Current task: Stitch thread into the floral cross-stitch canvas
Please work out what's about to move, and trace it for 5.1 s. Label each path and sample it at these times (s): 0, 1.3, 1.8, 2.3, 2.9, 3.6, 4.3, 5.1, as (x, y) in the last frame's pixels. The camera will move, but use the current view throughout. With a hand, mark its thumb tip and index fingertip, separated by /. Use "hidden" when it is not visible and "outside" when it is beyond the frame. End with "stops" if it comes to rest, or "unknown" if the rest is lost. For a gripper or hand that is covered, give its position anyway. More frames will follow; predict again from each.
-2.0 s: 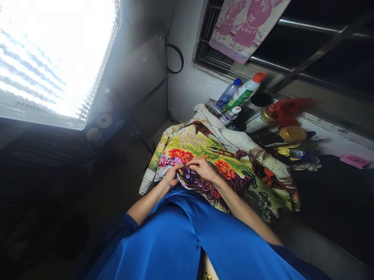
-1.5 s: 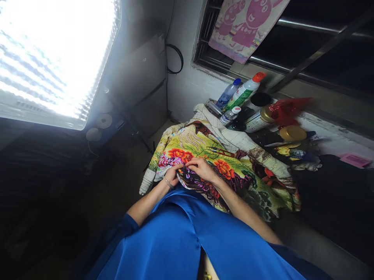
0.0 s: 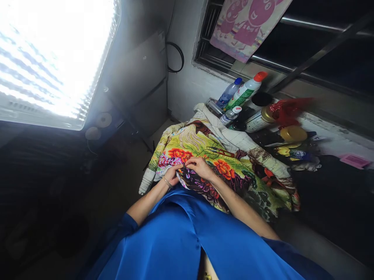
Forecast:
sewing needle with thread: (184, 165) (183, 162) (204, 145) (185, 165) stops
right hand: (187, 165)/(184, 167) (185, 164)/(180, 164) (205, 137)/(207, 138) (188, 167)/(185, 169) (188, 166)/(183, 168) (187, 166)/(183, 168) (186, 167)/(183, 168) (189, 166)/(183, 166)

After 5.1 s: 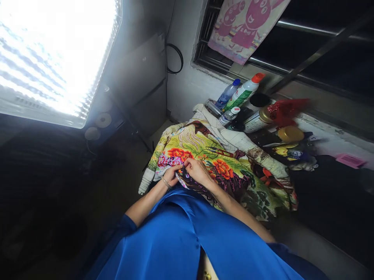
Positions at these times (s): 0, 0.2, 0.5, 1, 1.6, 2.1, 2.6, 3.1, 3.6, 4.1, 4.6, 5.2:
sewing needle with thread: (183, 165) (182, 160) (181, 158) (188, 160) (184, 166) (184, 166) (184, 167) (184, 166) (183, 166) (184, 166) (183, 166) (181, 155)
right hand: (189, 166)/(182, 166) (186, 164)/(180, 164) (182, 155)/(180, 157) (187, 160)/(188, 161) (187, 167)/(182, 170) (187, 167)/(182, 169) (186, 168)/(183, 169) (185, 167)/(182, 168) (188, 168)/(181, 168) (189, 168)/(182, 167) (188, 167)/(182, 167) (181, 159)/(178, 159)

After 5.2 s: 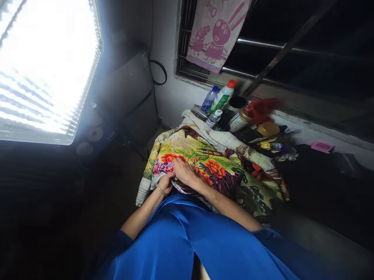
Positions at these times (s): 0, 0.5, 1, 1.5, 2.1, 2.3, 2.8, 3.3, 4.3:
sewing needle with thread: (174, 161) (184, 158) (177, 173) (177, 173) (175, 174) (176, 176) (176, 176) (176, 176) (180, 160)
right hand: (174, 165)/(172, 166) (183, 158)/(184, 160) (179, 174)/(176, 176) (179, 175)/(175, 177) (176, 174)/(175, 176) (175, 176)/(176, 176) (175, 177)/(175, 178) (176, 176)/(176, 178) (180, 161)/(180, 164)

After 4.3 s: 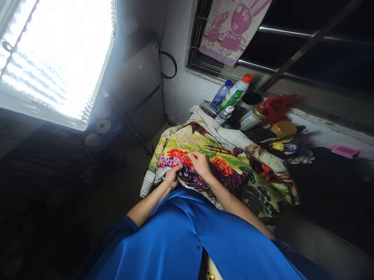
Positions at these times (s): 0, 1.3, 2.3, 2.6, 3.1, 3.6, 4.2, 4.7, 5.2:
sewing needle with thread: (187, 155) (184, 167) (183, 166) (182, 170) (180, 170) (179, 170) (182, 168) (179, 171) (180, 171)
right hand: (187, 155)/(186, 158) (184, 169)/(183, 170) (183, 168)/(182, 169) (182, 170)/(183, 170) stops

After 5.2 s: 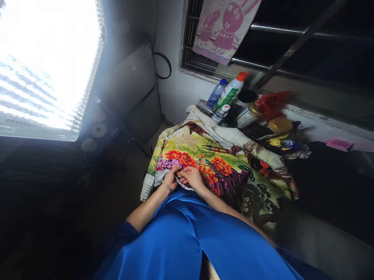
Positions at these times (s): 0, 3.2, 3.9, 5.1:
sewing needle with thread: (179, 173) (181, 166) (192, 150) (183, 166)
right hand: (179, 172)/(181, 173) (181, 166)/(182, 164) (190, 145)/(192, 148) (184, 168)/(183, 170)

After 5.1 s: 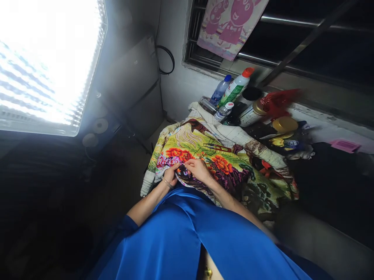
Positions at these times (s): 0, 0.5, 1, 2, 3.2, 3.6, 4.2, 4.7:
right hand: (185, 165)/(183, 168) (183, 165)/(183, 167) (184, 165)/(182, 167) (181, 160)/(182, 163) (178, 162)/(182, 159) (178, 162)/(182, 159) (177, 162)/(179, 160) (176, 163)/(179, 160)

